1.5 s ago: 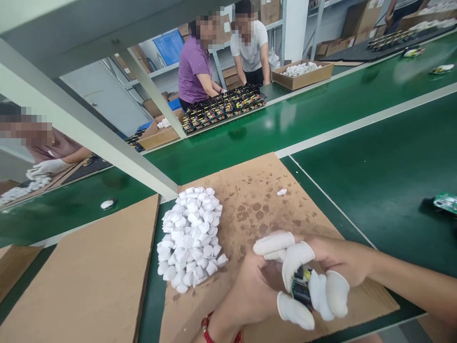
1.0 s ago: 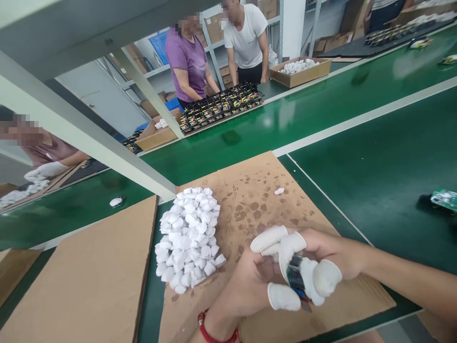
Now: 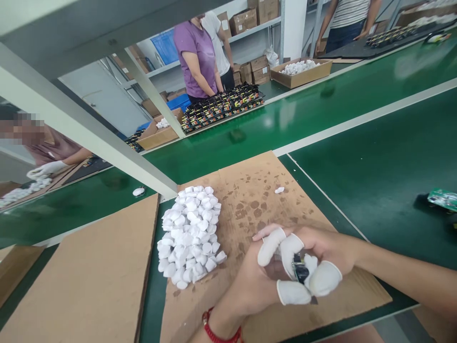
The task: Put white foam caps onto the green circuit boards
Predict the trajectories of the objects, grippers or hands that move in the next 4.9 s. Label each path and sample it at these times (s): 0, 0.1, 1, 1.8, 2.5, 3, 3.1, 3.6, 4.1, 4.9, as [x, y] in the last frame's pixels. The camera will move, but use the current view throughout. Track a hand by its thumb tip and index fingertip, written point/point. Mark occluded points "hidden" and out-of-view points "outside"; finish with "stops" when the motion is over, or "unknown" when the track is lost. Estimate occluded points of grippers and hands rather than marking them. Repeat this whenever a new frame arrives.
green circuit board: [302, 271] [302, 271] [291, 257] [291, 269] [306, 294] [304, 285] [303, 280] [301, 272] [303, 279] [309, 294]
white foam cap: [311, 267] [310, 267] [300, 258] [298, 272] [314, 304] [312, 294] [311, 283] [310, 279] [316, 284] [321, 299]
left hand: [324, 321]/[300, 256] [325, 318]/[304, 254] [309, 289]/[301, 242] [310, 304]/[300, 234] outside/[306, 253] [320, 333]/[305, 260] [322, 330]/[301, 261] [314, 321]/[306, 254] [326, 333]/[313, 252] [324, 336]/[312, 257]
right hand: [319, 315]/[303, 285] [323, 320]/[306, 287] [299, 298]/[271, 268] [337, 330]/[277, 275] [349, 337]/[305, 319] [330, 324]/[300, 302] [336, 329]/[301, 295] [328, 292]/[285, 279] [312, 234]/[274, 263] [325, 271]/[262, 273]

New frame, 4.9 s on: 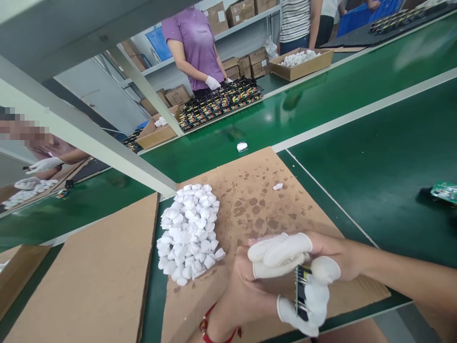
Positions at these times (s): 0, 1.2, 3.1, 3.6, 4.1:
green circuit board: hidden [286, 258] [274, 257] hidden hidden
left hand: [320, 333]/[308, 254] [304, 292]/[282, 236] [297, 263]/[274, 236] unknown
right hand: [319, 271]/[257, 271] [283, 229]/[250, 230] [278, 240]/[249, 213] [273, 259]/[245, 246] [280, 208]/[245, 214]

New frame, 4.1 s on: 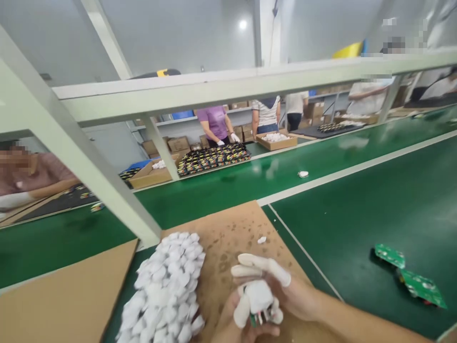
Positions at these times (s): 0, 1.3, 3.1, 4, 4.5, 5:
green circuit board: hidden [257, 330] [251, 210] stops
green circuit board: [390, 255] [390, 255] [354, 243] outside outside outside
white foam cap: hidden [260, 319] [252, 208] stops
white foam cap: hidden hidden hidden hidden [205, 279] [237, 299]
right hand: [264, 263]/[233, 270] outside/[246, 328] [353, 257]/[342, 233] [215, 279]/[205, 263] [203, 288]/[210, 286] [247, 316]/[234, 323]

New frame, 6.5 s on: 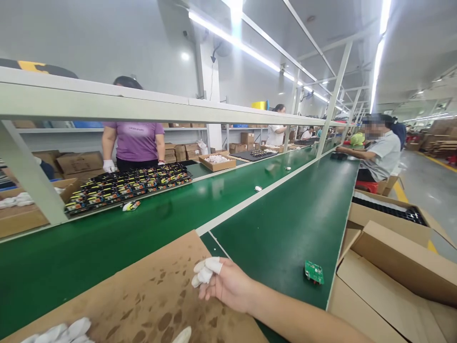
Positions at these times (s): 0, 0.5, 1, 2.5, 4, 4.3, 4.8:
white foam cap: [201, 276] [198, 283] [200, 295] outside outside outside outside
right hand: [204, 261]/[197, 269] [194, 290]/[190, 282] [192, 308]/[187, 285] outside outside outside outside

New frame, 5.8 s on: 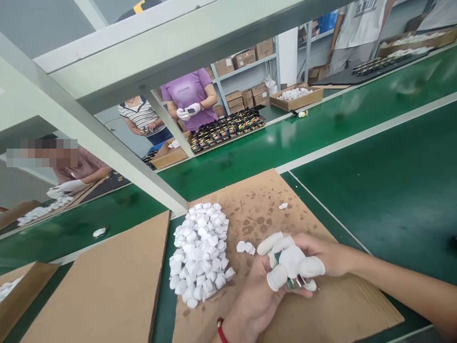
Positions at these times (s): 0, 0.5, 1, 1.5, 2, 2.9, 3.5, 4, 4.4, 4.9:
green circuit board: [293, 272] [300, 283] [311, 301] [307, 281] [310, 283] [304, 293] [291, 275] [298, 283] [298, 278] [300, 279]
white foam cap: [292, 260] [307, 286] [320, 309] [315, 287] [319, 288] [308, 289] [289, 263] [301, 285] [301, 277] [304, 280]
left hand: [295, 267]/[303, 255] [315, 310]/[297, 250] [321, 338]/[306, 290] [324, 322]/[307, 260] [325, 327]/[310, 265] [314, 333]/[306, 270] [287, 266]/[295, 235] [303, 293]/[307, 254] [304, 285]/[305, 258] [308, 292]/[306, 266]
right hand: [300, 269]/[280, 279] [341, 319]/[292, 299] [334, 329]/[316, 314] [309, 298]/[312, 295] [307, 256]/[299, 291] [318, 268]/[282, 279] [301, 273]/[266, 257] [319, 293]/[275, 276] [316, 290]/[275, 278] [310, 267]/[283, 281]

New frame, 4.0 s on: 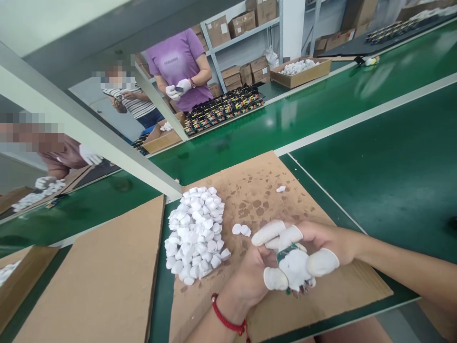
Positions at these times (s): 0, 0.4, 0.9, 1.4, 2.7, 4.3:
green circuit board: [293, 265] [292, 260] [294, 261] [296, 259] [283, 256] [305, 139]
white foam cap: [296, 267] [296, 259] [299, 261] [300, 262] [286, 252] [306, 136]
left hand: [299, 277]/[303, 237] [300, 269]/[301, 241] [304, 276]/[302, 249] [310, 282]/[304, 249] [272, 232]/[300, 252] [263, 225]/[283, 224]
right hand: [316, 278]/[269, 260] [313, 275]/[269, 261] [308, 252]/[278, 263] [300, 273]/[290, 269] [304, 293]/[261, 241] [341, 147]/[338, 147]

